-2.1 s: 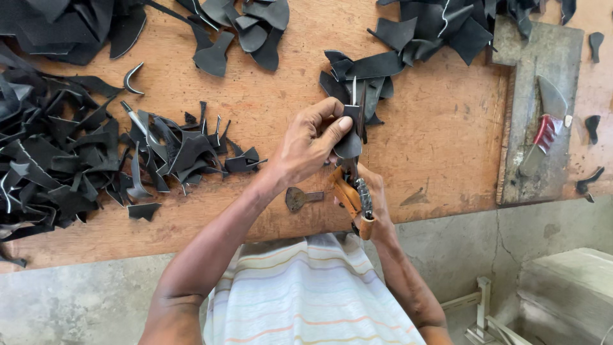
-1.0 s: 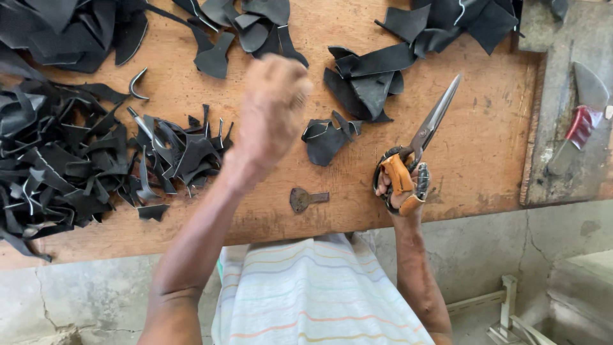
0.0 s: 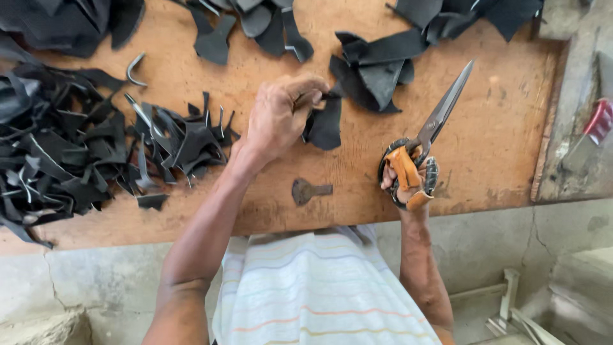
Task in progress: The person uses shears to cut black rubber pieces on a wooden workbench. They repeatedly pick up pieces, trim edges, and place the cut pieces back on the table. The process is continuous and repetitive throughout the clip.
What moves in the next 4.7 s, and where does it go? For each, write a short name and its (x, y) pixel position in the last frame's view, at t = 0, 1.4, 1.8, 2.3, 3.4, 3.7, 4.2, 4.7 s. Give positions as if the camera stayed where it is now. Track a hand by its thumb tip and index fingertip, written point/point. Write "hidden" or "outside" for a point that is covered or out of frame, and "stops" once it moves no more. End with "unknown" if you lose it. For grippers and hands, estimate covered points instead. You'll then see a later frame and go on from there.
large shears with orange-wrapped handles: (424, 140) (338, 187) (372, 173) (353, 185) (381, 181) (362, 177) (356, 180) (346, 165)
black rubber piece with flared end: (325, 125) (338, 149) (320, 144) (308, 124) (303, 146) (297, 126) (303, 96) (317, 122)
left hand: (315, 96)/(324, 87) (306, 148)/(313, 138) (292, 143)/(292, 130) (297, 139)/(290, 91) (326, 75)/(317, 59) (307, 151)/(279, 137) (297, 111)/(303, 81) (317, 113)/(325, 112)
right hand: (403, 157)/(393, 159) (345, 206)/(330, 216) (361, 189)/(353, 192) (348, 197)/(341, 203) (369, 193)/(362, 192) (351, 197)/(356, 200) (345, 199)/(354, 204) (334, 190)/(337, 178)

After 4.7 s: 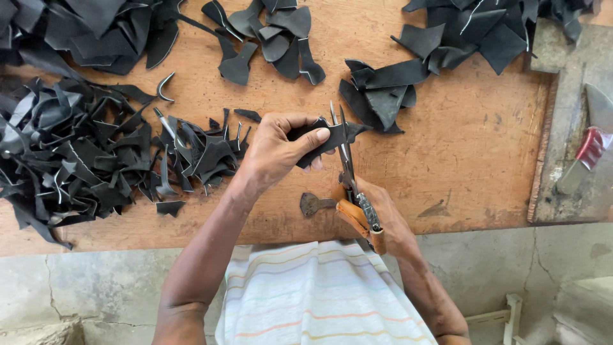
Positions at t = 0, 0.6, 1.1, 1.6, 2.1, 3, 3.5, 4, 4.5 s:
large shears with orange-wrapped handles: (351, 180) (353, 183) (351, 194) (368, 184) (354, 180) (357, 176) (356, 177) (354, 179) (357, 172)
black rubber piece with flared end: (326, 139) (321, 141) (326, 163) (301, 114) (324, 108) (327, 112) (328, 113) (329, 116) (333, 120)
left hand: (326, 131)/(333, 130) (329, 133)/(335, 134) (334, 158)/(338, 158) (313, 134)/(309, 115) (331, 121)/(332, 92) (332, 126)/(333, 100) (334, 126)/(334, 103) (333, 128)/(334, 105) (336, 119)/(337, 110)
right hand: (339, 204)/(341, 193) (344, 199)/(343, 198) (342, 216)/(340, 217) (356, 210)/(350, 205) (342, 204)/(349, 198) (345, 195)/(348, 192) (350, 197)/(347, 197) (350, 199)/(352, 206) (343, 194)/(342, 189)

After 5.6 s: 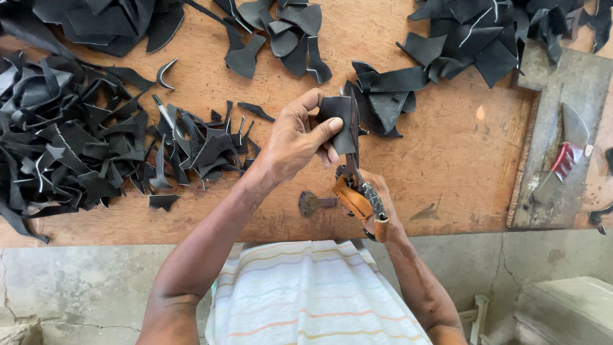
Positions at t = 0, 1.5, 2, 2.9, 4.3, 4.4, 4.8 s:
large shears with orange-wrapped handles: (353, 167) (351, 166) (352, 174) (348, 186) (353, 165) stops
black rubber piece with flared end: (339, 123) (341, 128) (335, 134) (332, 152) (338, 111) stops
left hand: (340, 120)/(340, 113) (335, 117)/(342, 116) (334, 123)/(339, 123) (339, 142)/(345, 142) (341, 115)/(346, 112) stops
right hand: (348, 189)/(340, 192) (338, 179)/(336, 182) (346, 192)/(343, 197) (341, 202)/(338, 206) (337, 185)/(338, 180) (339, 181)/(338, 178) (342, 178)/(342, 182)

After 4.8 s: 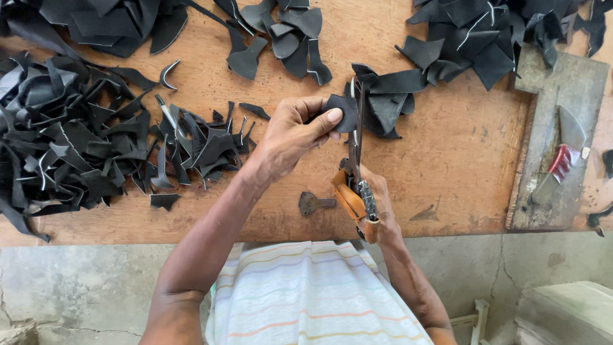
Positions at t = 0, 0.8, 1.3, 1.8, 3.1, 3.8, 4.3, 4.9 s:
large shears with orange-wrapped handles: (354, 167) (354, 176) (349, 171) (354, 166) (349, 188) (344, 181) (351, 173) (355, 169)
black rubber piece with flared end: (342, 113) (337, 121) (339, 116) (345, 122) (330, 140) (333, 130) (339, 109) (346, 107)
left hand: (338, 113)/(348, 111) (339, 121)/(338, 128) (338, 107)/(343, 112) (346, 114)/(353, 111) (333, 140)/(333, 138) (337, 143)/(339, 141) (342, 127)/(345, 123) (343, 120)/(351, 126)
right hand: (342, 179)/(342, 184) (360, 197)/(349, 204) (335, 185)/(331, 187) (341, 178)/(339, 179) (339, 204)/(336, 207) (335, 198)/(332, 198) (334, 194)/(339, 188) (342, 186)/(343, 185)

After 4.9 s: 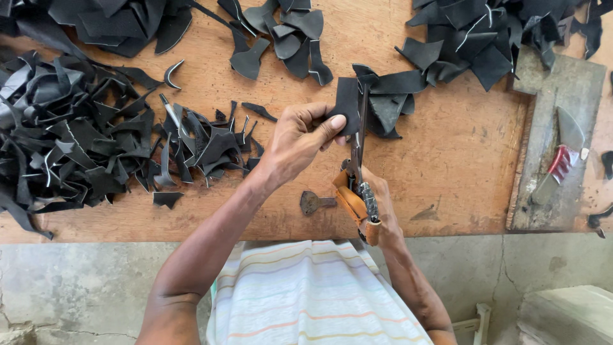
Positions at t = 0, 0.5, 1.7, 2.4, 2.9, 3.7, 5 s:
large shears with orange-wrapped handles: (355, 170) (358, 171) (362, 171) (363, 168) (363, 171) (355, 176) (369, 183)
black rubber piece with flared end: (347, 107) (347, 107) (350, 123) (353, 133) (353, 134) (350, 135) (323, 73)
left hand: (344, 120)/(352, 126) (345, 120)/(351, 127) (346, 125)/(347, 134) (352, 129)/(348, 146) (351, 133)/(348, 126) (345, 137)/(343, 133) (312, 86)/(303, 70)
right hand: (343, 186)/(344, 185) (351, 193)/(352, 195) (350, 187)/(351, 188) (348, 185)/(345, 176) (347, 191)/(345, 185) (349, 190)/(341, 192) (353, 198)/(350, 196)

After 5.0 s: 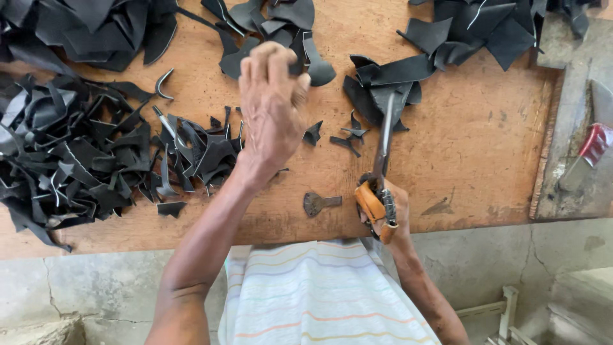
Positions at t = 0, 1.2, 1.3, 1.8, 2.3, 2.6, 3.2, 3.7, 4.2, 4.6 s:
large shears with orange-wrapped handles: (379, 174) (399, 172) (405, 165) (400, 169) (400, 168) (403, 168) (405, 170) (397, 174) (427, 146) (443, 136)
long black rubber strip: (397, 71) (397, 71) (397, 71) (403, 85) (366, 119) (356, 115) (351, 120) (351, 122) (361, 163) (368, 146)
small stack of black rubber pieces: (382, 102) (382, 102) (382, 102) (391, 114) (376, 140) (377, 126) stops
small heap of black rubber scraps: (207, 153) (177, 150) stops
left hand: (312, 80)/(300, 63) (267, 119)/(262, 104) (316, 116)/(313, 99) (373, 92)/(381, 74) (343, 134)/(342, 125) (318, 124)/(337, 113) (301, 106)/(342, 118) (326, 155)/(340, 127) (334, 184)/(347, 163) (334, 180)/(330, 155)
right hand: (363, 191)/(360, 189) (384, 182)/(378, 186) (391, 178)/(381, 184) (389, 186)/(377, 186) (395, 195)/(377, 189) (396, 194)/(380, 188) (390, 185)/(383, 189) (379, 188)/(371, 187) (399, 163)/(390, 157) (412, 145)/(405, 145)

